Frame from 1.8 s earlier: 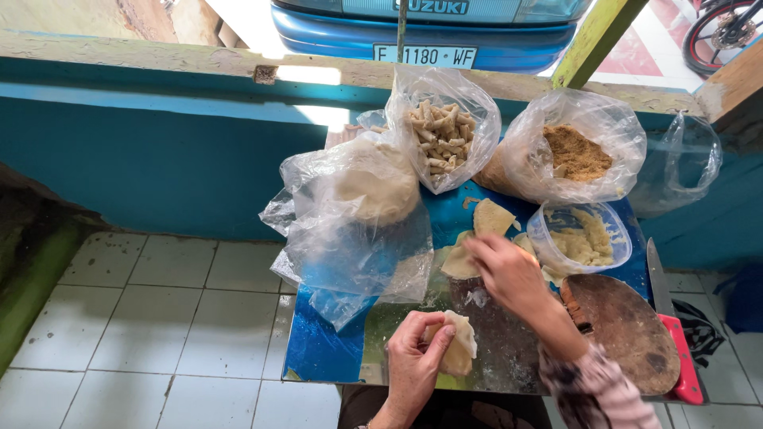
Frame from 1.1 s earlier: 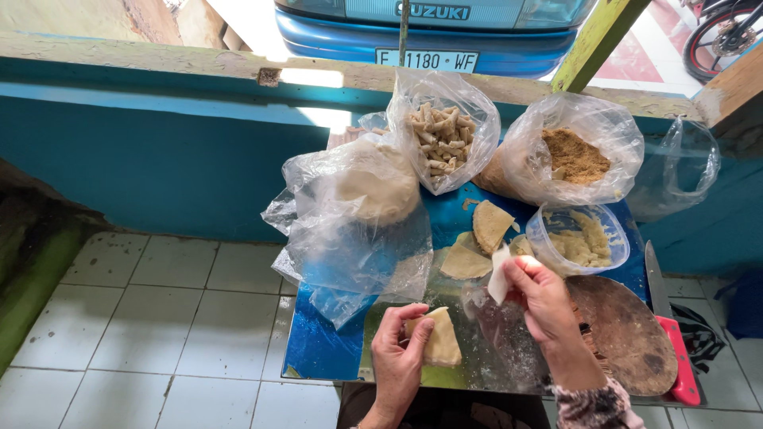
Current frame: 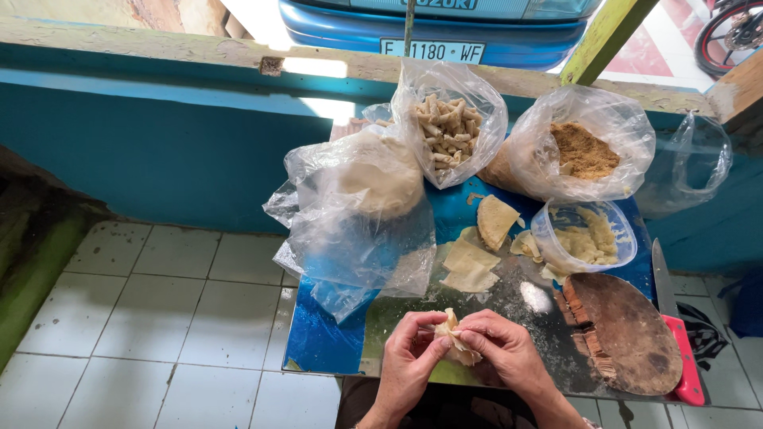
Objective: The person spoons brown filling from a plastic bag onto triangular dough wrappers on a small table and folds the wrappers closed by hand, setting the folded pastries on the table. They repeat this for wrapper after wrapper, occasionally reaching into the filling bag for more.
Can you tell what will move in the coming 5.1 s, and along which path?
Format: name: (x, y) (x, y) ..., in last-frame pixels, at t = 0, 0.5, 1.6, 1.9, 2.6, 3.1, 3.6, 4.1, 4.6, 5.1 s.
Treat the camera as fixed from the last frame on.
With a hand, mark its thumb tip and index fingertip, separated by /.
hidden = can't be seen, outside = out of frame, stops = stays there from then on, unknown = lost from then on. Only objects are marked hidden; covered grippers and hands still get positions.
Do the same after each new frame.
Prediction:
small stack of triangular dough wrappers: (454, 340) (446, 336) (441, 339) (446, 341) (451, 352) (427, 345) (431, 345) (448, 347) (448, 349) (442, 347)
triangular dough wrapper: hidden (473, 324) (472, 298) stops
triangular dough wrapper: hidden hidden hidden hidden (468, 353) (497, 316) (469, 318) stops
triangular dough wrapper: hidden hidden hidden hidden hidden hidden hidden hidden (460, 353) (479, 334)
left hand: (450, 338)/(446, 318) (435, 337)/(433, 319) (435, 331)/(431, 318) (440, 336)/(436, 320) (449, 348)/(443, 327) (412, 340)/(412, 322) (415, 342)/(415, 324) (441, 347)/(438, 330) (446, 349)/(443, 331) (428, 351)/(424, 336)
right hand: (466, 338)/(459, 333) (491, 314)/(480, 311) (460, 334)/(460, 317) (460, 341)/(454, 333) (470, 336)/(458, 339) (506, 318)/(497, 306) (492, 343)/(477, 318) (466, 349)/(458, 340) (464, 356)/(458, 346) (503, 331)/(493, 324)

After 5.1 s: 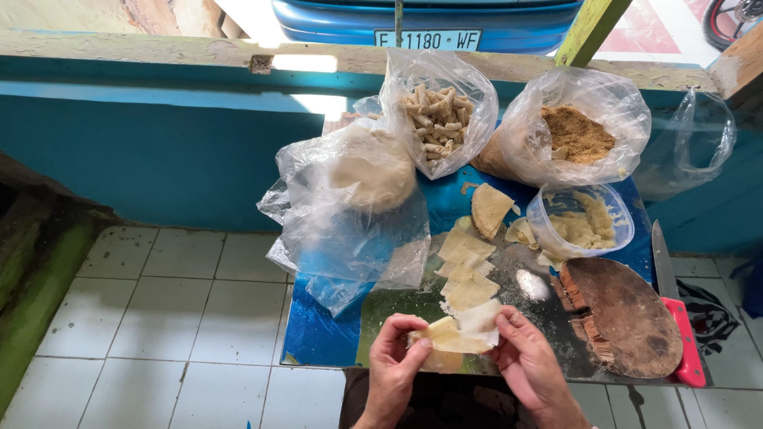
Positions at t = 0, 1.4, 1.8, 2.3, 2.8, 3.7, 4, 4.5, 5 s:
small stack of triangular dough wrappers: (444, 337) (435, 351) (413, 336) (454, 333) (500, 211) (489, 207) stops
triangular dough wrapper: hidden (481, 338) (467, 349) (488, 349) stops
left hand: (428, 342)/(424, 327) (423, 345)/(419, 331) (405, 329)/(399, 315) (444, 333)/(441, 316) (450, 301)/(449, 278) (469, 351)/(471, 335) (468, 348)/(469, 333) (467, 347)/(466, 336) (460, 347)/(459, 342)
right hand: (505, 320)/(495, 313) (503, 334)/(494, 320) (486, 360)/(478, 339) (497, 336)/(493, 298) (509, 199)/(512, 185) (567, 261)/(568, 250) (557, 255)/(559, 244) (552, 249)/(565, 229) (506, 331)/(479, 310)

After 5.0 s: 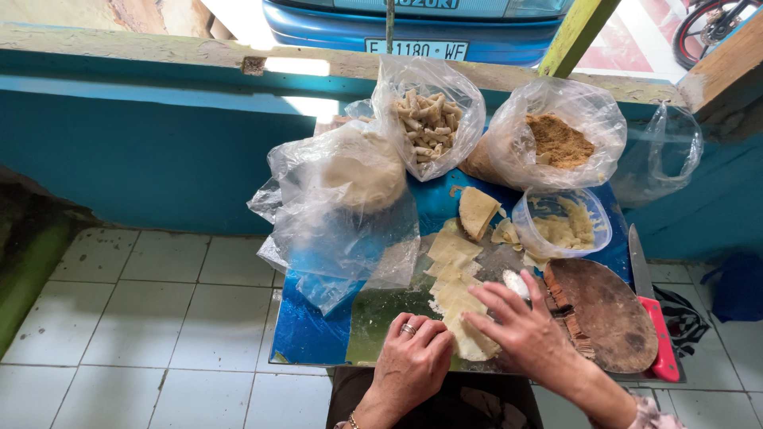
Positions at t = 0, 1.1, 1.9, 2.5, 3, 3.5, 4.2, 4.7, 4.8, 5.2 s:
left hand: (448, 347)/(447, 342) (451, 350)/(449, 344) (441, 306)/(441, 292) (439, 286)/(440, 275) (430, 259)/(434, 247) (430, 262)/(436, 249) (439, 261)/(439, 245) (436, 260)/(439, 243) (434, 257)/(440, 243) (431, 250)/(439, 235)
right hand: (491, 331)/(466, 311) (489, 302)/(451, 288) (483, 267)/(444, 252) (469, 244)/(433, 220) (474, 224)/(444, 199) (478, 236)/(445, 216) (484, 269)/(463, 252) (470, 258)/(452, 236) (470, 252)/(448, 232) (563, 154)/(559, 141)

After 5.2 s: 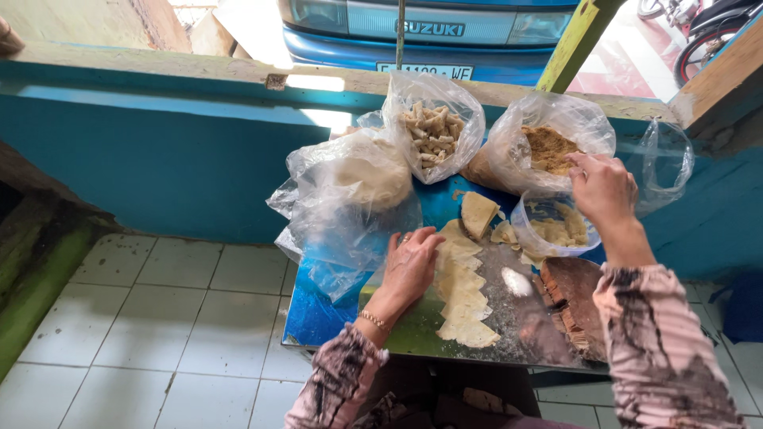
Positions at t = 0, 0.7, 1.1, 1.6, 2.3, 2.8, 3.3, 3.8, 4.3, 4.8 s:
small white plastic spoon: hidden hidden hidden (555, 164) (554, 164) (566, 165) (483, 329) (477, 327) (560, 210) (551, 171)
left hand: (435, 253)/(443, 239) (421, 325)/(426, 310) (416, 332)/(424, 318) (415, 338)/(425, 322) (418, 336)/(426, 322) (420, 335)/(429, 322) (440, 341)/(449, 324) (448, 358)/(461, 335) (438, 347)/(434, 335) (452, 342)/(445, 337)
right hand: (560, 164)/(556, 152) (524, 169)/(515, 163) (526, 167)/(521, 156) (557, 170)/(557, 165) (555, 156)/(550, 155) (576, 161)/(569, 159) (505, 327)/(497, 315) (506, 350)/(490, 323) (590, 224)/(586, 217) (507, 302)/(510, 291)

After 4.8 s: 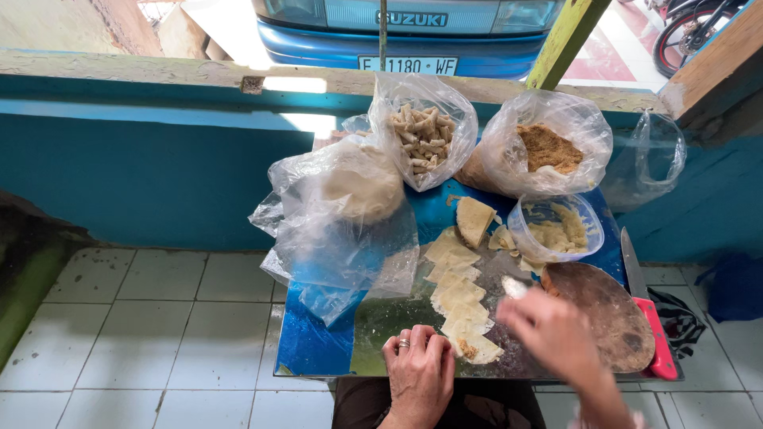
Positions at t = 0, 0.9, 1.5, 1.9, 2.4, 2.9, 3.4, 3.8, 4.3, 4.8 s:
triangular dough wrapper: (478, 349) (474, 357) (469, 359) (464, 354) (461, 355) (457, 352) (461, 360) (463, 364) stops
left hand: (452, 352)/(445, 347) (448, 357)/(442, 349) (458, 379)/(457, 364) (447, 375)/(454, 366) (456, 386)/(455, 372) (453, 368)/(451, 367) (446, 369)/(445, 367) (447, 369)/(443, 368) (454, 375)/(452, 372) (455, 376)/(452, 373)
right hand: (506, 307)/(508, 295) (488, 364)/(493, 348) (472, 379)/(478, 351) (469, 390)/(462, 361) (472, 384)/(464, 367) (464, 363)/(462, 352) (461, 369)/(466, 364) (460, 375)/(459, 362) (470, 372)/(469, 361) (481, 366)/(463, 352)

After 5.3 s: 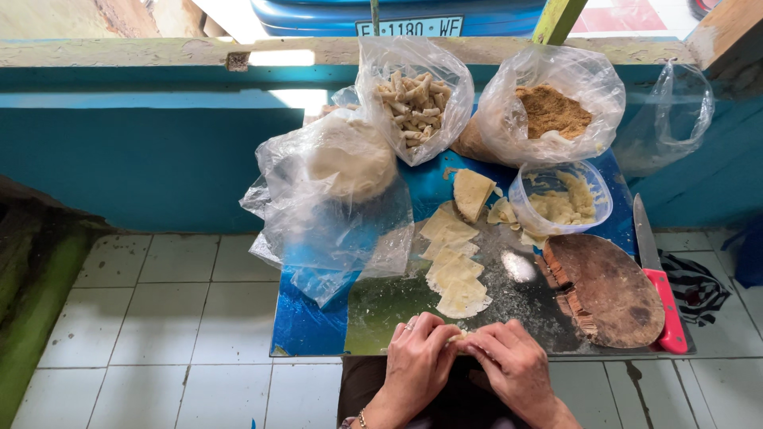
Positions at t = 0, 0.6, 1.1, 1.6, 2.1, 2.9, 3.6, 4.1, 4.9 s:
triangular dough wrapper: (461, 340) (463, 335) (463, 329) (460, 336) (469, 355) (473, 351) hidden hidden hidden
left hand: (461, 349)/(455, 343) (455, 344)/(453, 337) (455, 332)/(451, 329) (458, 341)/(455, 332) (464, 366)/(459, 357) (465, 361)/(469, 352) (400, 104)/(401, 82) (446, 314)/(449, 309) (444, 314)/(448, 310)
right hand: (468, 346)/(470, 338) (470, 342)/(471, 330) (468, 340)/(468, 323) (472, 345)/(472, 329) (479, 359)/(481, 347) (477, 365)/(481, 344) (557, 231)/(558, 222) (483, 303)/(459, 274) (488, 263)/(459, 241)

